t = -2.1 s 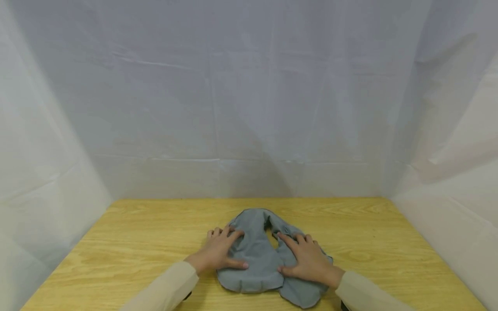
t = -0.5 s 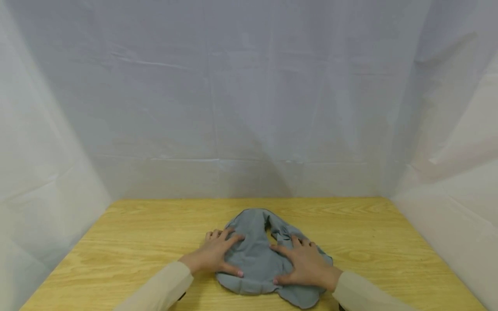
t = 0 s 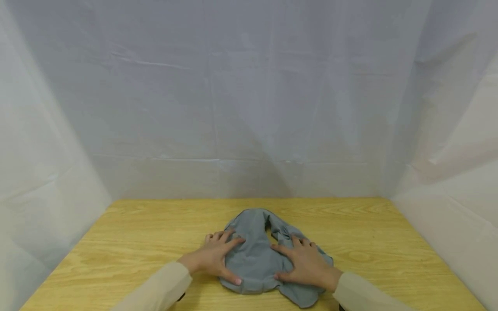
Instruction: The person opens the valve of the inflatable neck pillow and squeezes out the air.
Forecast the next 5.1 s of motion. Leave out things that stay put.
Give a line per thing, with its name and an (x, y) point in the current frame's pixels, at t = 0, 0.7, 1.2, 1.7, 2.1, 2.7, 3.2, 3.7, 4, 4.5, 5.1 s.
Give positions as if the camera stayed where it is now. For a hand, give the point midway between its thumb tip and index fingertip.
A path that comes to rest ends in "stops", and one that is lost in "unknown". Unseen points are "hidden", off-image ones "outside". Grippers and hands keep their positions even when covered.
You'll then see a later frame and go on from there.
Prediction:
left hand: (237, 254) (239, 255) (239, 254) (239, 253) (240, 253) (240, 252) (239, 243) (238, 246) stops
right hand: (265, 255) (271, 262) (278, 269) (275, 264) (269, 260) (262, 257) (263, 258) (263, 255) (265, 248) (264, 245) (258, 250)

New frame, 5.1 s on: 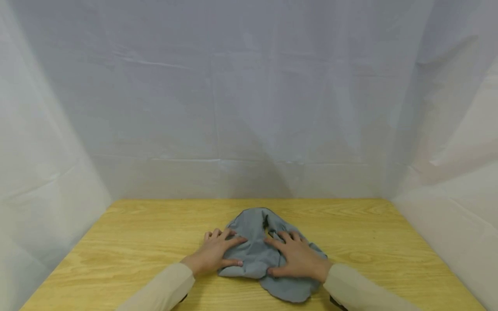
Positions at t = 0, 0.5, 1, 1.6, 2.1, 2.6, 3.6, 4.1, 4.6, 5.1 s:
right hand: (258, 249) (258, 248) (253, 245) (254, 248) (255, 248) (256, 248) (258, 251) (255, 239) (254, 240) (253, 245)

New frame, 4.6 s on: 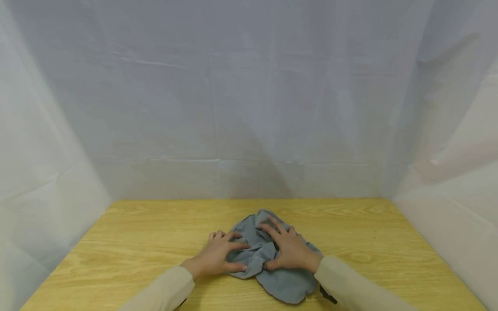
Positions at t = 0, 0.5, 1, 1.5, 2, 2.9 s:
left hand: (243, 254) (243, 254) (243, 254) (243, 252) (243, 253) (236, 245)

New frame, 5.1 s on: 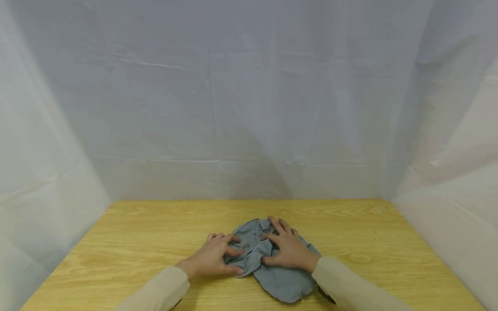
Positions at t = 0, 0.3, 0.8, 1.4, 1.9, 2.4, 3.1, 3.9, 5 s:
left hand: (239, 258) (239, 258) (240, 257) (239, 257) (239, 256) (239, 254) (241, 246) stops
right hand: (254, 245) (254, 245) (255, 243) (252, 244) (251, 243) (253, 245) (253, 245) (253, 245) (262, 261)

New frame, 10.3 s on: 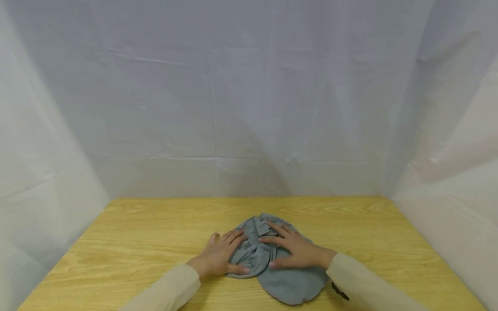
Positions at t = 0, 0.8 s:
right hand: (258, 246) (266, 259)

